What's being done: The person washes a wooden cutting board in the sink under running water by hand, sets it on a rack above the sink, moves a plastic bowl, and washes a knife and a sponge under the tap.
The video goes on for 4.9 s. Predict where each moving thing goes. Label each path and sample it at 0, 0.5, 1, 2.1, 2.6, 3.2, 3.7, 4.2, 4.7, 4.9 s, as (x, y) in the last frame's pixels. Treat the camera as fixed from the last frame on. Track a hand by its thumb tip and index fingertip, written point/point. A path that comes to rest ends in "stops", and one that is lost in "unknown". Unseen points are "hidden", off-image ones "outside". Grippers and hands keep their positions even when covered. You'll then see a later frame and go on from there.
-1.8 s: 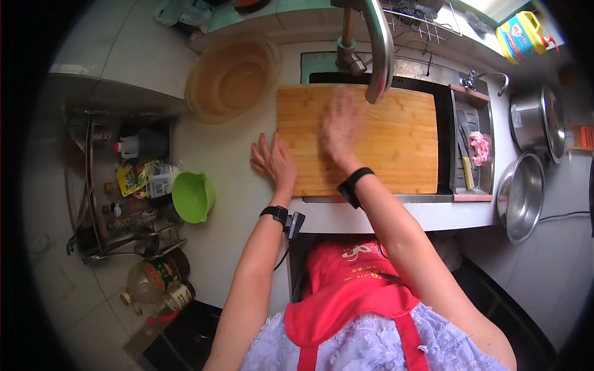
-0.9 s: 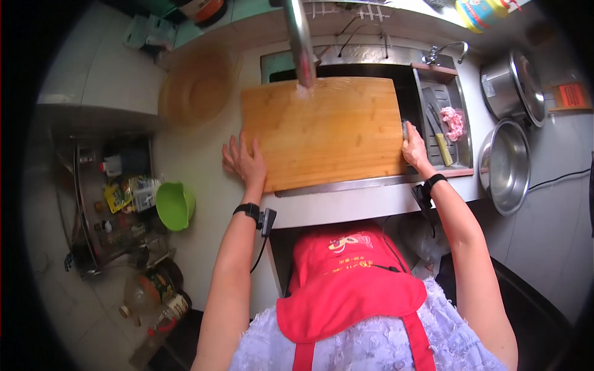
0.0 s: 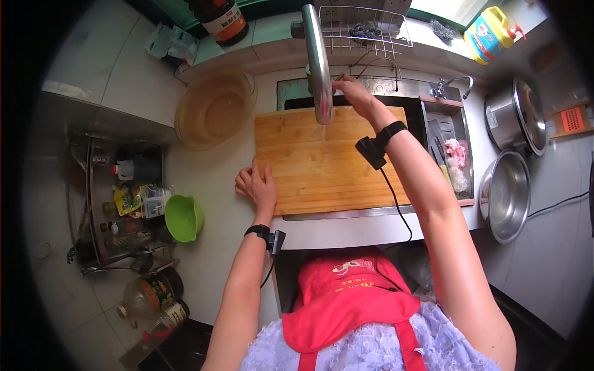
wooden cutting board: (329, 161) (336, 160) (343, 155) (343, 197) (348, 185) (303, 125) (317, 136) (474, 83) hidden hidden
left hand: (268, 168)/(256, 159) (270, 168)/(257, 160) (270, 160)/(270, 164) (267, 233)/(273, 216) (199, 217)/(238, 213) (237, 173)/(268, 162) (249, 182)/(277, 188) (274, 178)/(310, 169) (265, 188)/(278, 187) (268, 193)/(280, 194)
right hand: (328, 81)/(340, 78) (405, 158)/(402, 162) (418, 149)/(418, 153) (400, 242)/(405, 198) (397, 198)/(410, 186) (454, 192)/(467, 156) (442, 178)/(458, 160) (550, 158)/(565, 138) unknown

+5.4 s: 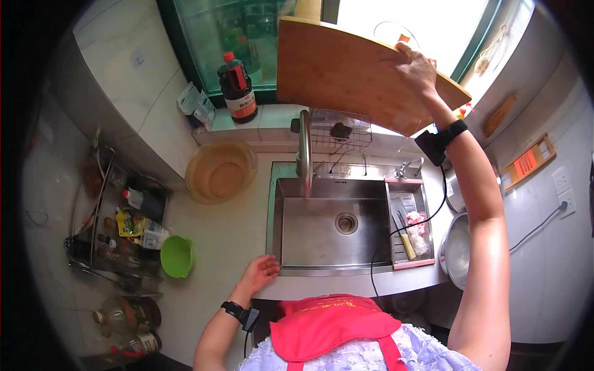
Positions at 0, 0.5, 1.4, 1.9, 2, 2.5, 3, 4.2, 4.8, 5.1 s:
wooden cutting board: (362, 74) (354, 97) (350, 108) (347, 123) stops
green plastic bowl: (177, 256) (177, 256) (177, 256) (177, 256) (177, 256) (177, 256) (177, 256) (210, 172) (218, 165) (215, 167)
left hand: (267, 257)/(273, 258) (261, 249)/(269, 251) (276, 237)/(284, 240) (289, 215)/(294, 218) (285, 219)/(290, 222) (272, 231)/(277, 234) (232, 237)/(241, 240) (213, 188)/(205, 180) (215, 174)/(199, 165) (209, 176)/(198, 173)
right hand: (382, 64)/(395, 48) (368, 76)/(377, 65) (365, 83)/(372, 72) (361, 97)/(365, 94) (360, 99)/(363, 95) (364, 102)/(358, 87) (388, 137)/(398, 127) (420, 262)/(416, 253) (414, 267)/(411, 261) (403, 265)/(400, 264)

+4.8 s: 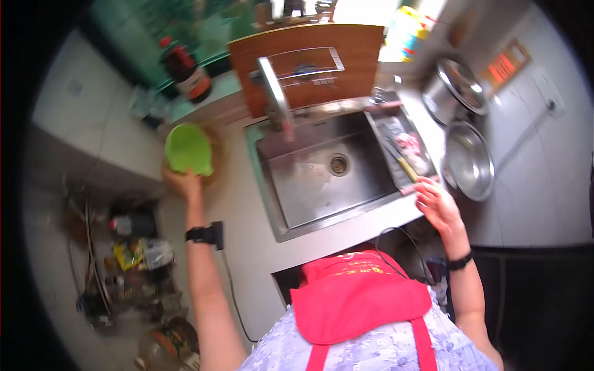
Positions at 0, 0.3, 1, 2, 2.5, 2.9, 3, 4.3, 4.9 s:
cleaver with yellowish handle: (397, 155) (397, 155) (392, 147) (342, 155) (297, 180) (299, 180) (299, 177) (301, 166) (302, 159)
pink and white sponge cloth: (408, 144) (408, 144) (408, 144) (408, 144) (405, 137) (367, 120) (332, 125) (302, 128) (334, 157)
left hand: (189, 162)/(170, 160) (185, 168)/(173, 170) (247, 179)/(237, 177) (350, 164)/(349, 170) (292, 183)/(303, 189) (295, 181)/(297, 184) (294, 177)/(295, 179) (294, 158)/(293, 157) (293, 158)/(297, 161)
right hand: (426, 184)/(420, 179) (413, 186)/(409, 186) (407, 172)/(408, 168) (393, 140)/(391, 139) (406, 136)/(407, 135) (371, 106)/(359, 110) (327, 112)/(322, 116) (291, 115)/(290, 119) (327, 152)/(327, 150)

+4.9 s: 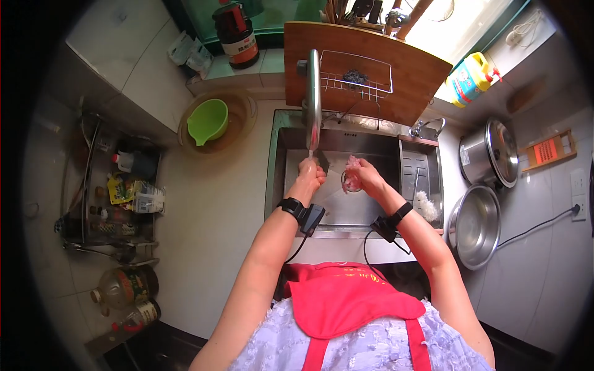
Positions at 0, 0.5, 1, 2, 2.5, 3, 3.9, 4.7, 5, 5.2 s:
cleaver with yellowish handle: (320, 162) hidden hidden (308, 168) (297, 178) (308, 175) (305, 162) (303, 162) (297, 162) (308, 161)
pink and white sponge cloth: (352, 174) (307, 173) (308, 165) (316, 165) (315, 155) (322, 165) (310, 183) (309, 173) (308, 170) (308, 180)
left hand: (312, 158)/(315, 163) (301, 157)/(310, 158) (309, 150)/(320, 152) (303, 157)/(318, 161) (310, 150)/(325, 151) (310, 168)/(317, 165) (294, 165)/(316, 171) (299, 164)/(323, 163) (291, 163)/(320, 164) (294, 165)/(322, 167)
right hand: (347, 168)/(347, 165) (309, 172)/(310, 159) (306, 164)/(312, 157) (314, 158)/(309, 155) (315, 150)/(319, 149) (323, 162)/(320, 150) (307, 193)/(303, 180) (306, 178)/(311, 167) (304, 175)/(312, 171) (305, 186)/(311, 183)

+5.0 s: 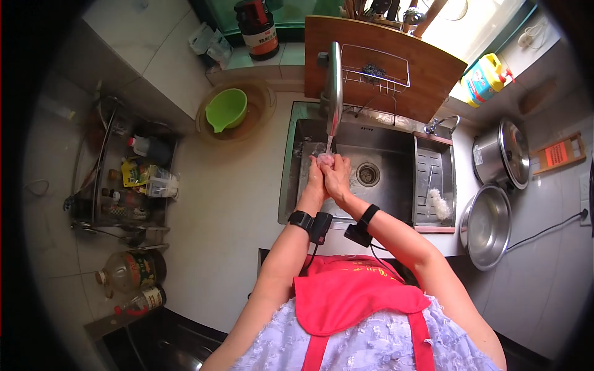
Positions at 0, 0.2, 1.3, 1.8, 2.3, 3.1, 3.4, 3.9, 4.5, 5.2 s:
cleaver with yellowish handle: (315, 152) (325, 152) (325, 165) (326, 182) (317, 184) (325, 165) (320, 165) (321, 166) (327, 175) (330, 169)
pink and white sponge cloth: (325, 160) (325, 169) (341, 143) (336, 155) (320, 164) (330, 179) (330, 174) (343, 159) (366, 152) (337, 165)
left hand: (309, 153)/(337, 155) (311, 155)/(339, 159) (309, 170)/(322, 180) (312, 182)/(321, 194) (306, 183)/(315, 194) (304, 178)/(314, 189) (300, 178)/(312, 187) (302, 178)/(312, 186) (305, 191)/(309, 199) (316, 190)/(314, 184)
right hand: (321, 165)/(329, 161) (322, 175)/(327, 173) (341, 138)/(337, 131) (336, 155)/(336, 147) (321, 163)/(320, 160) (328, 186)/(328, 180) (331, 172)/(334, 170) (340, 163)/(345, 157) (365, 148)/(364, 150) (338, 165)/(339, 160)

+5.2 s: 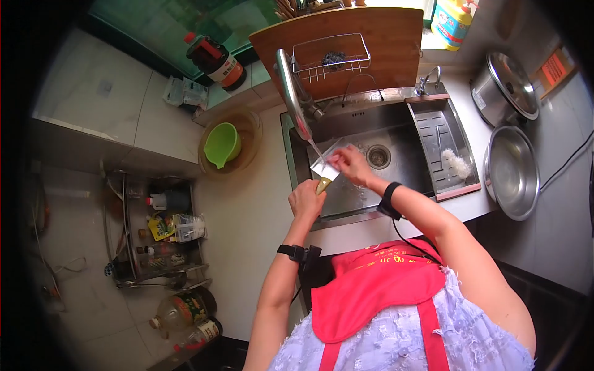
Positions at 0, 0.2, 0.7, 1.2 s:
pink and white sponge cloth: (335, 160) (353, 144) (322, 166) (367, 152)
right hand: (336, 160)/(336, 155) (353, 144)/(353, 142) (323, 168)/(322, 160) (364, 136)/(360, 142)

